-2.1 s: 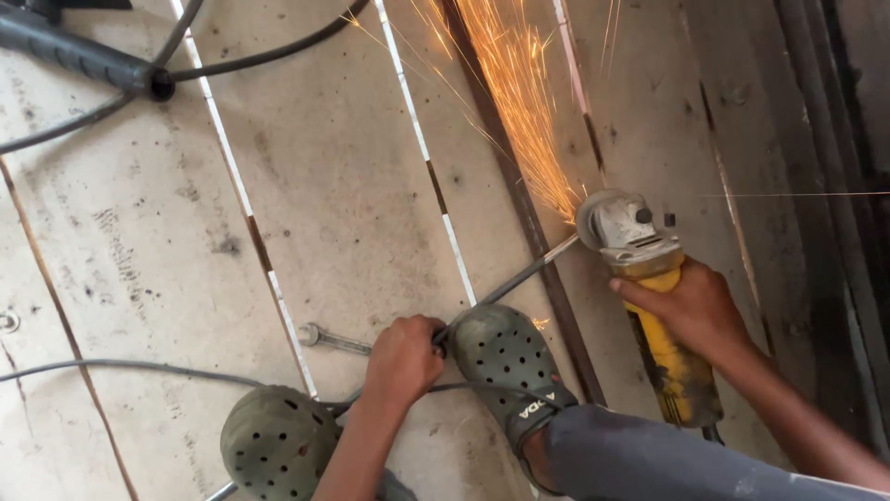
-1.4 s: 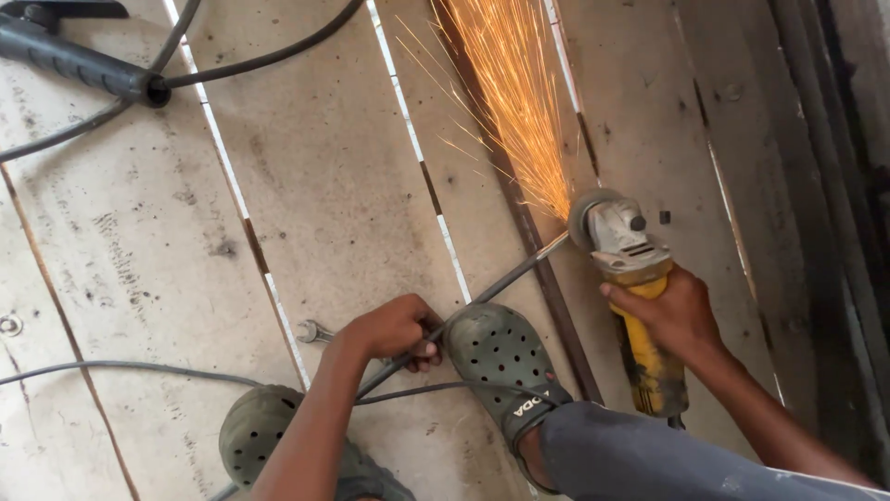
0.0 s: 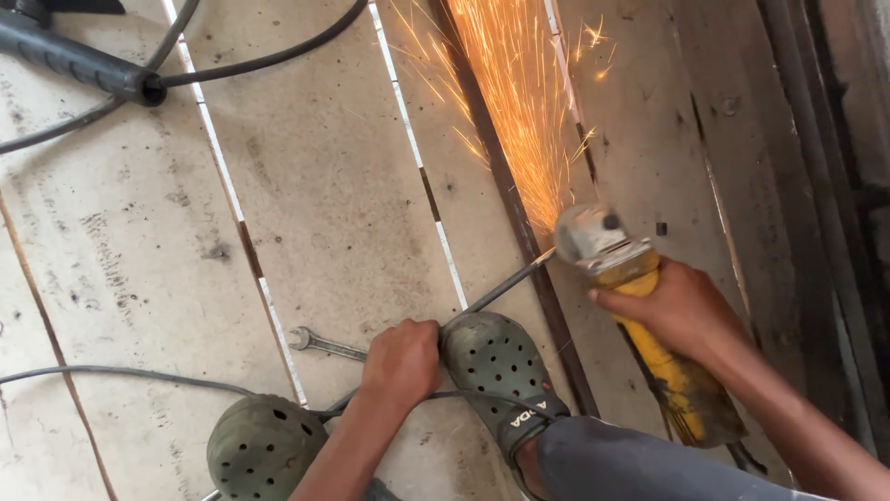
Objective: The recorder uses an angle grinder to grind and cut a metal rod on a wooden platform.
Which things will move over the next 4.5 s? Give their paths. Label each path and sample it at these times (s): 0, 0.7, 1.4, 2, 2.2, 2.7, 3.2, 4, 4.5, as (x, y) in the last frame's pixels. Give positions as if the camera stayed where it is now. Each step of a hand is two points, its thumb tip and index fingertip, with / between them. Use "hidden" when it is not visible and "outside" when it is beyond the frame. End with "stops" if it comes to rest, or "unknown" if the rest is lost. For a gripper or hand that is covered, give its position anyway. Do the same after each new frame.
yellow angle grinder: (642, 317) (633, 314) (662, 306) (638, 308) (646, 306) (651, 307) (669, 305) (639, 289) (640, 284)
right hand: (597, 297)/(624, 288) (596, 298)/(624, 280) (628, 277)/(640, 282) (593, 291)/(625, 278) (604, 281)/(632, 278) (609, 276)/(629, 279) (629, 272)/(644, 282) (596, 272)/(621, 267) (592, 270)/(625, 256)

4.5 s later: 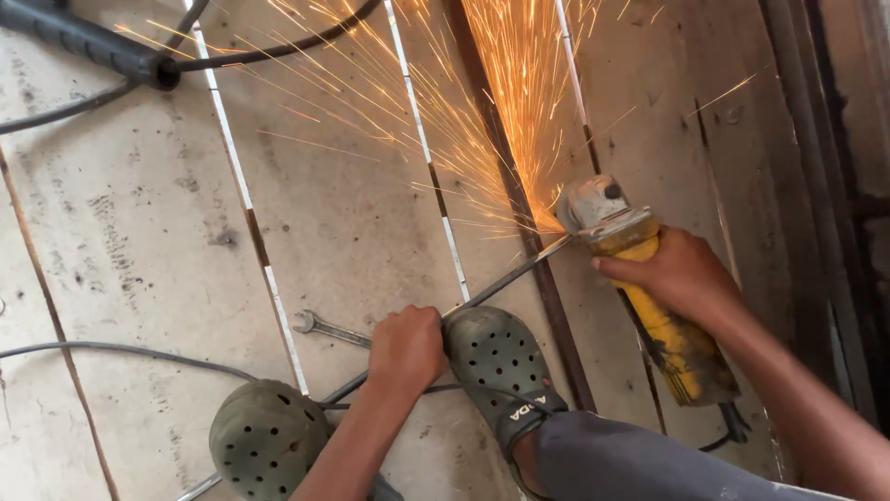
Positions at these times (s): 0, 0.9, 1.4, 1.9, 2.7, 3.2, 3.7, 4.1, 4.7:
yellow angle grinder: (645, 287) (645, 291) (648, 297) (646, 295) (640, 298) (645, 295) (664, 282) (680, 324) (679, 350)
thin grey metal rod: (477, 299) (474, 298) (476, 297) (467, 308) (478, 298) (472, 293) (471, 296) (494, 298) (513, 290)
left hand: (427, 344)/(428, 340) (425, 340)/(426, 332) (427, 338)/(437, 345) (417, 344)/(428, 348) (430, 341)/(432, 333) (425, 343)/(428, 330) (422, 346)/(427, 330) (426, 348)/(433, 338) (509, 326)/(504, 324)
right hand: (599, 272)/(631, 259) (602, 273)/(634, 269) (607, 283)/(632, 278) (605, 281)/(629, 274) (608, 289)/(627, 279) (614, 277)/(632, 275) (625, 258)/(647, 272) (652, 294)/(660, 306) (652, 330)/(659, 336)

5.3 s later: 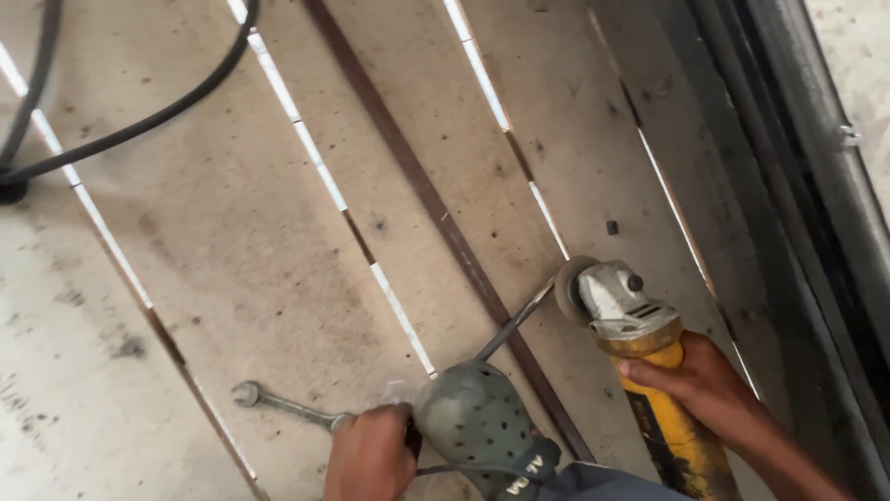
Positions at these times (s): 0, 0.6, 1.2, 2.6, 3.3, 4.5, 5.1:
yellow angle grinder: (654, 370) (612, 380) (610, 384) (649, 417) (619, 395) (616, 396) (631, 402)
thin grey metal rod: (488, 349) (492, 367) stops
left hand: (412, 431)/(412, 424) (674, 480)/(631, 393) (658, 481)/(616, 404) (651, 419)/(625, 389) (674, 456)/(616, 391) (626, 452)/(592, 412) (624, 417)/(594, 380)
right hand: (625, 362)/(637, 358) (595, 407)/(604, 380) (593, 398)/(603, 380) (589, 348)/(616, 370) (606, 388)/(605, 359) (609, 397)/(604, 364) (598, 362)/(626, 377)

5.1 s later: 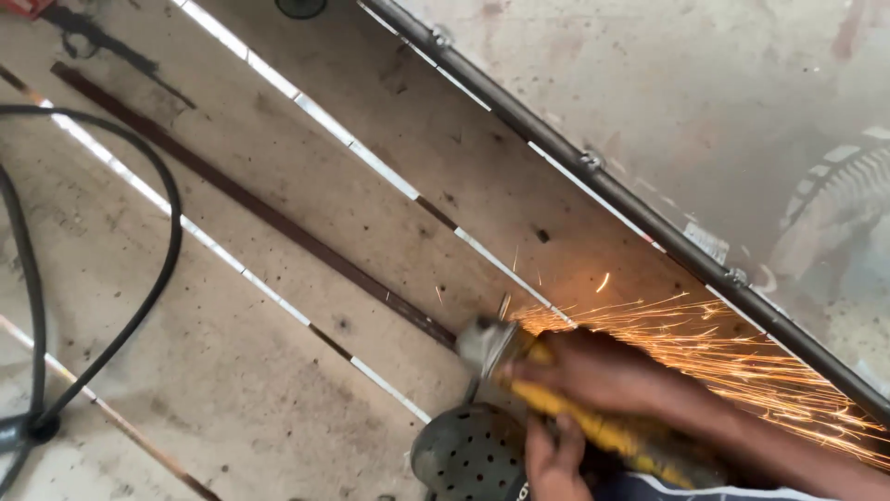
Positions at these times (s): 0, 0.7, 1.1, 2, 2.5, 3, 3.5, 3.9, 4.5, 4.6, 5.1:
yellow angle grinder: (563, 392) (562, 379) (603, 353) (595, 367) (543, 398) (552, 379) (568, 377) (569, 369) (575, 366) (566, 376) (557, 387)
left hand: (559, 409)/(541, 378) (589, 414)/(548, 373) outside unknown
right hand: (508, 376)/(555, 370) (564, 368)/(557, 350) (616, 308)/(593, 335) (601, 337)/(586, 352) (534, 418)/(538, 386) (520, 385)/(535, 368) (558, 387)/(549, 362) (566, 371)/(555, 348) (568, 369)/(556, 350) (558, 379)/(550, 356) (530, 389)/(547, 372)

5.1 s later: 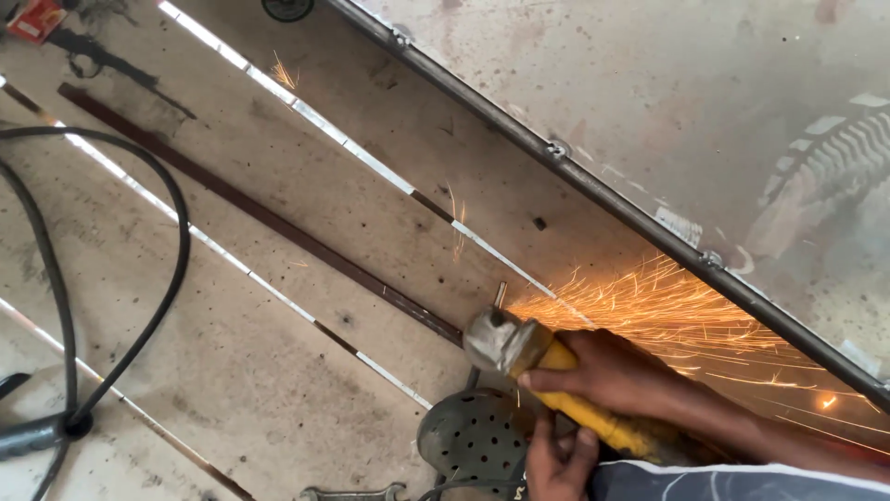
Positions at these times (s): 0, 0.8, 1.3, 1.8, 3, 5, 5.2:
yellow angle grinder: (559, 379) (568, 367) (575, 361) (554, 367) (548, 358) (576, 382) (579, 385)
left hand: (586, 426)/(558, 385) (593, 412)/(554, 374) (610, 423)/(566, 361) (594, 422)/(568, 388) (575, 401)/(552, 369) unknown
right hand: (527, 382)/(548, 364) (544, 376)/(546, 339) (567, 353)/(556, 332) (535, 377)/(542, 350) (517, 367)/(537, 343) (572, 385)/(561, 365) (574, 387)/(563, 366)

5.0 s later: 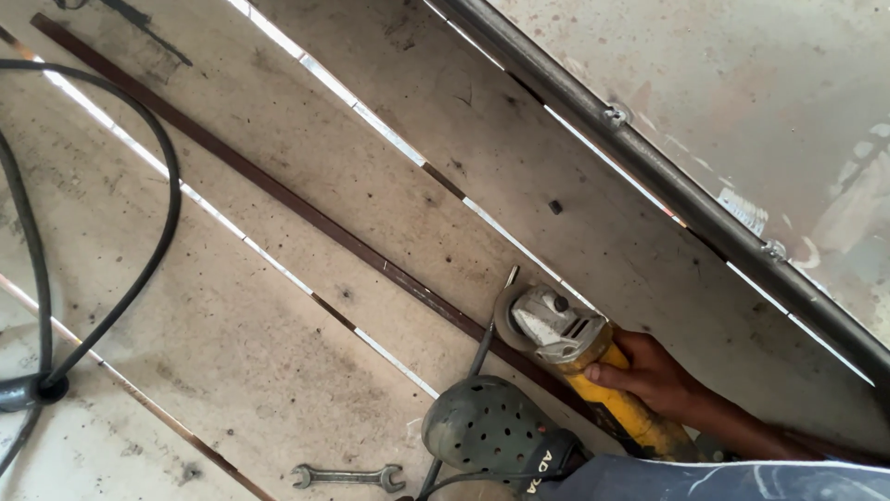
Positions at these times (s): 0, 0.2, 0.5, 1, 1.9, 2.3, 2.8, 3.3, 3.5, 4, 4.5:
yellow angle grinder: (595, 367) (598, 371) (595, 369) (591, 364) (598, 361) (595, 353) (614, 336) (593, 353) (602, 340) (595, 348) (601, 348)
right hand: (592, 370)/(578, 350) (594, 372)/(581, 351) (595, 374)/(580, 350) (586, 366)/(572, 343) (583, 366)/(572, 345) (577, 357)/(567, 325) (553, 304)/(575, 304) (528, 316)/(556, 312) (555, 307)/(569, 311) (586, 338)/(581, 317) (586, 336)/(584, 320)

